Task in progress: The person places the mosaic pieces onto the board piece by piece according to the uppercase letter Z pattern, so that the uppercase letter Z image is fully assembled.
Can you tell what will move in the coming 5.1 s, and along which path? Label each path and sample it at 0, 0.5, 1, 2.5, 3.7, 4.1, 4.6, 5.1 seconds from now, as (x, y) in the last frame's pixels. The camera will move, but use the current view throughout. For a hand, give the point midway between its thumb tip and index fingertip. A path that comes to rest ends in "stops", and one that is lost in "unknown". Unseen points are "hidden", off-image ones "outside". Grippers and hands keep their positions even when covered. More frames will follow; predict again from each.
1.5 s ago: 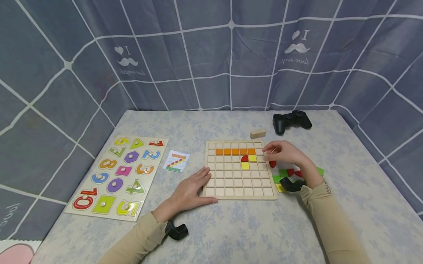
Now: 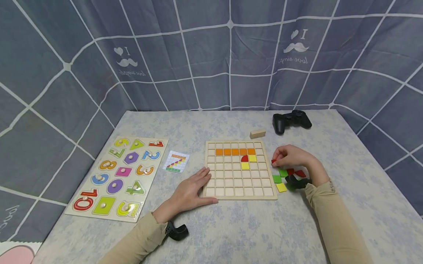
red quarter-circle tile: (274, 161) (247, 158) (237, 166) stops
yellow square tile: (282, 187) (282, 187) (282, 187) (282, 187) (283, 185) (274, 182) (239, 171) (237, 174)
right hand: (271, 163) (246, 159) (236, 164) (279, 184) (283, 186) (274, 182) (239, 171) (247, 166)

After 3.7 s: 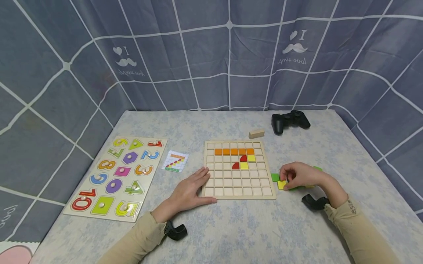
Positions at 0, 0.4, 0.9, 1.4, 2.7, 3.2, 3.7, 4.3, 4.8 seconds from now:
yellow square tile: (282, 185) (273, 182) (238, 171) stops
red quarter-circle tile: (290, 170) (290, 170) (290, 170) hidden (292, 170) (292, 163) (278, 162) (241, 162) (228, 174)
right hand: (282, 186) (273, 182) (238, 170) (246, 166) (289, 171) (287, 166) (275, 161) (239, 163) (226, 173)

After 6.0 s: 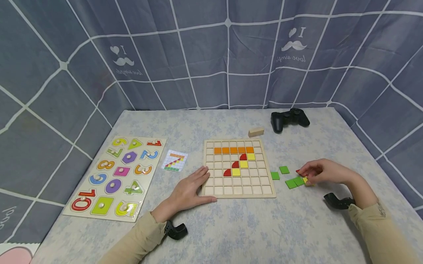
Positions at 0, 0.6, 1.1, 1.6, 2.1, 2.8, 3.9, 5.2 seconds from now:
yellow square tile: (306, 180) (309, 181) (311, 181) (293, 173) (242, 174) (227, 181) stops
right hand: (301, 178) (307, 181) (309, 182) (291, 175) (241, 173) (227, 178) (299, 163) (298, 171)

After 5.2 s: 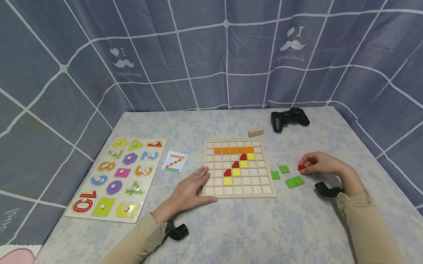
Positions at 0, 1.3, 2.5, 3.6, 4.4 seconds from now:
red quarter-circle tile: (301, 168) (220, 179) (218, 182) stops
right hand: (298, 170) (218, 177) (273, 160) (281, 170) (284, 172)

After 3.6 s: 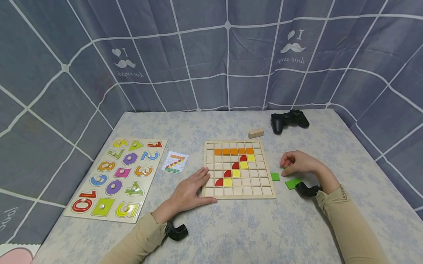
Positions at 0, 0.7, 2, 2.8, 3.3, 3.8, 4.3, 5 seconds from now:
green square tile: (285, 170) (287, 172) (221, 186) (219, 191) stops
green square tile: (276, 177) (276, 177) (276, 177) (276, 177) (276, 177) (275, 176) (277, 175) (233, 184)
right hand: (281, 171) (284, 173) (219, 185) (259, 173) (275, 172) (275, 176) (276, 177) (233, 184)

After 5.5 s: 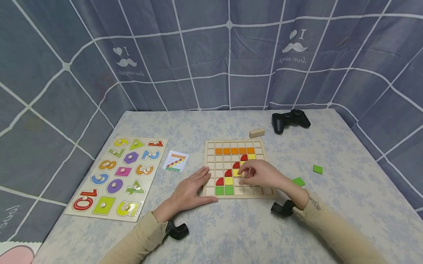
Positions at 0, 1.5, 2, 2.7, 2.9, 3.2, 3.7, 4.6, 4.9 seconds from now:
green square tile: hidden (289, 181) (268, 181) (238, 191) stops
right hand: (238, 181) (287, 182) (267, 180) (239, 189) (249, 187) (273, 179) (294, 177) (295, 184) (288, 183)

